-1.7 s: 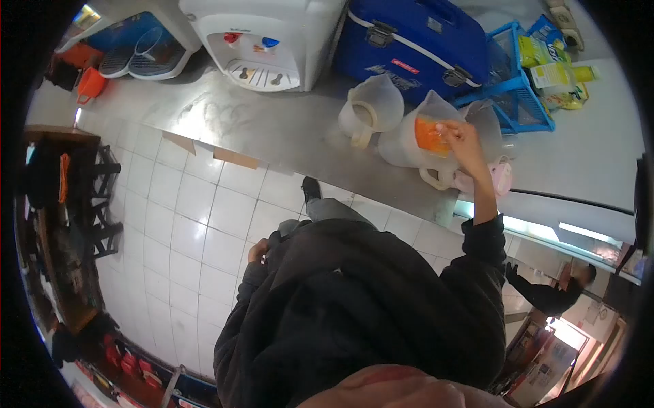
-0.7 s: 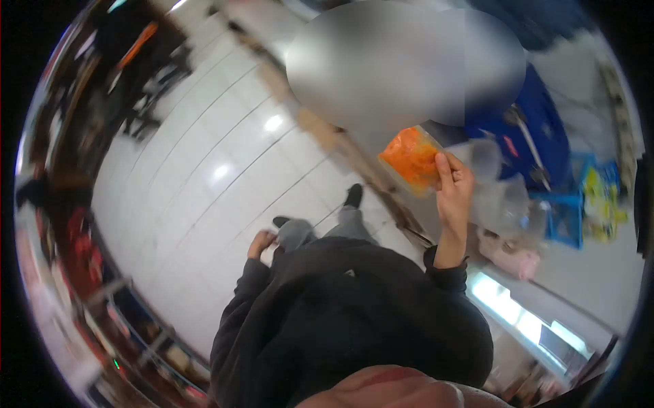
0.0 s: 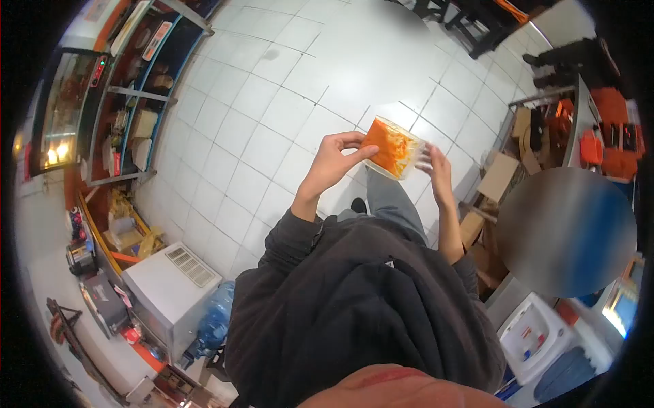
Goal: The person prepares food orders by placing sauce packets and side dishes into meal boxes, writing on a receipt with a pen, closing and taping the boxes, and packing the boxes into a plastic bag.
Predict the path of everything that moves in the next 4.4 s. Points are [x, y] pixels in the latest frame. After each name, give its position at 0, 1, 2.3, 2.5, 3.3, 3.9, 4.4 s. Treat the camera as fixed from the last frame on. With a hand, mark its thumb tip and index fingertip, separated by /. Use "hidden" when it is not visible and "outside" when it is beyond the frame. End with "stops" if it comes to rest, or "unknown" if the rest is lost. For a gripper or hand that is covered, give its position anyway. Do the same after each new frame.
orange sauce packet: [391, 147] hidden outside outside outside outside outside
left hand: [378, 150]/[376, 146] [245, 52]/[245, 60] outside outside outside outside outside
right hand: [430, 150]/[421, 147] [313, 8]/[317, 11] outside outside outside outside outside

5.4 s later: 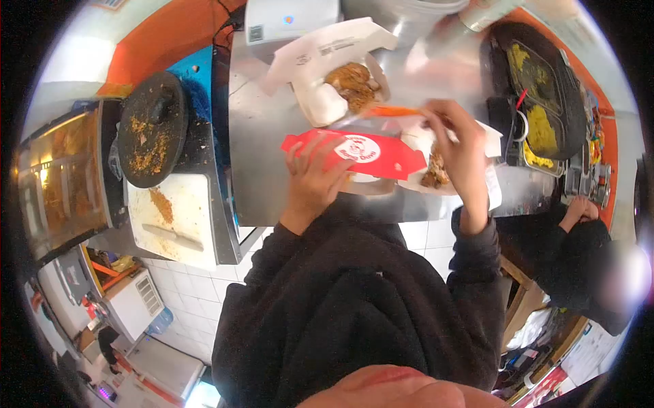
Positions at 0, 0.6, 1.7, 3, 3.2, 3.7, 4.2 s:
orange sauce packet: [393, 111] [327, 85] stops
clear packet of green sauce: hidden hidden hidden hidden hidden outside [312, 80]
red and white meal box: [356, 168] [353, 156] stops
left hand: [345, 173]/[349, 162] [336, 130]/[337, 122] [394, 251]/[388, 247] [396, 253]/[394, 236] [342, 226]/[339, 202] [248, 51]/[223, 27] [316, 79]/[315, 71]
right hand: [431, 117]/[431, 109] [422, 102]/[418, 86] [463, 248]/[456, 242] [527, 144]/[525, 136] outside outside outside

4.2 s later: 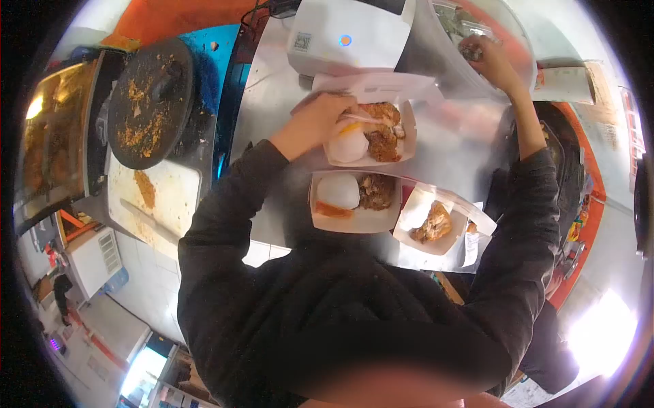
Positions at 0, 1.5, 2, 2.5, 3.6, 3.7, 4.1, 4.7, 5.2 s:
small clear packet of red-brown sauce: [477, 229] [477, 229] [477, 229] [480, 233] [406, 228] [409, 233] [408, 233] [408, 233] hidden
clear packet of green sauce: [470, 49] [335, 217] [328, 209] hidden [316, 204] stops
clear packet of green sauce: hidden hidden hidden hidden hidden hidden [478, 41] [511, 147] [413, 234]
red and white meal box: [355, 199] [355, 199] [355, 199] [374, 212] [356, 200] [351, 197] stops
left hand: [350, 119]/[352, 108] [343, 229]/[340, 217] [329, 213]/[330, 202] [382, 241]/[389, 235] [375, 229]/[396, 218] [375, 226]/[391, 213] [373, 233]/[386, 224] [351, 250]/[354, 238] [419, 234]/[420, 227]
right hand: [469, 51]/[465, 40] [406, 280]/[409, 271] [423, 271]/[427, 264] [492, 243]/[494, 239] [421, 226]/[435, 220] [421, 230]/[434, 223] [490, 52]/[492, 46] [532, 170]/[533, 167] [451, 266]/[463, 258]

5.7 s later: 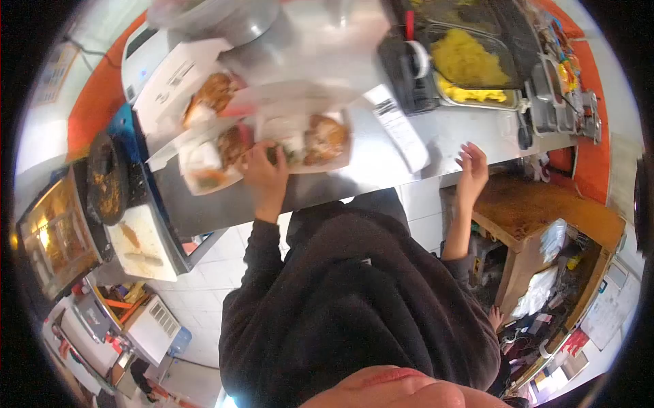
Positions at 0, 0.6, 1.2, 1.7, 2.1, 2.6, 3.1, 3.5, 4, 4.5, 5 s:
red and white meal box: [305, 141] [333, 133] stops
black mesh food cover: [478, 43] [481, 30] hidden hidden hidden hidden hidden outside hidden outside hidden
dark serving scoop: hidden [491, 18] [479, 12] outside outside [425, 9] [429, 21] [435, 40] [448, 8] outside outside
left hand: [277, 149]/[266, 141] [462, 83]/[463, 88] unknown
right hand: [466, 154]/[468, 143] [497, 100]/[501, 97] [490, 25]/[487, 18] outside [430, 4]/[430, 4] [427, 13]/[422, 14] outside/[426, 3] [458, 53]/[444, 62] [347, 132]/[330, 113] [453, 1]/outside outside

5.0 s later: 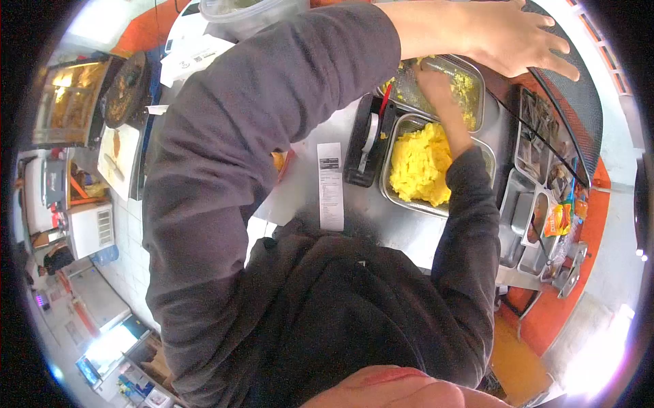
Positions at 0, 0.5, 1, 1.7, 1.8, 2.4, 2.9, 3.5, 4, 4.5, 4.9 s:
black mesh food cover: [564, 97] [565, 97] [558, 101] [564, 103] [562, 100] [465, 128] [451, 148] stops
dark serving scoop: [407, 69] [388, 86] [408, 85] hidden hidden hidden hidden hidden hidden hidden hidden
red pen: [386, 98] [386, 98] [386, 98] [386, 98] [386, 98] [386, 98] [390, 92] [363, 145] [322, 209] [326, 207] [335, 211]
left hand: [528, 60]/[578, 71] [524, 53]/[573, 64] [523, 57]/[563, 63] [519, 62]/[570, 64] [520, 59]/[570, 59] [434, 169]/[461, 178] [327, 219]/[332, 204] [314, 202]/[315, 181] [310, 198]/[315, 168] [308, 201]/[315, 167] [309, 204]/[315, 167]
right hand: [420, 76]/[418, 68] [412, 92]/[408, 86] [438, 114]/[427, 107] [302, 171]/[304, 156] [379, 154]/[379, 118] [397, 222]/[393, 220] [382, 95]/[395, 92] [361, 134]/[366, 147] [316, 191]/[321, 192] [322, 189]/[326, 191] [323, 195]/[329, 198]

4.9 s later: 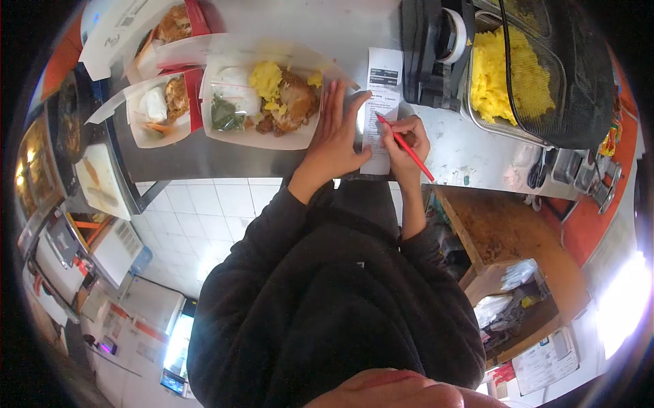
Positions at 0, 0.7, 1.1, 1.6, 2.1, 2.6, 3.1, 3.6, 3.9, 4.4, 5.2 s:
red pen: [405, 147] [402, 151] [401, 156] [410, 156] [399, 171] [398, 172] [399, 177] [399, 182] [400, 187] [426, 188] outside
white paper receipt: [381, 110] [381, 111] [381, 111] [382, 111] [381, 112] [381, 112] [381, 113] [382, 112] [382, 113] [382, 113] [352, 141]
right hand: [383, 127]/[394, 131] [380, 131]/[389, 135] [380, 137]/[391, 142] [391, 133]/[398, 139] [381, 149]/[388, 153] [379, 151]/[388, 158] [378, 156]/[389, 162] [379, 162]/[389, 166] [379, 167]/[388, 172] [409, 157]/[418, 165] [411, 85]/[415, 86]

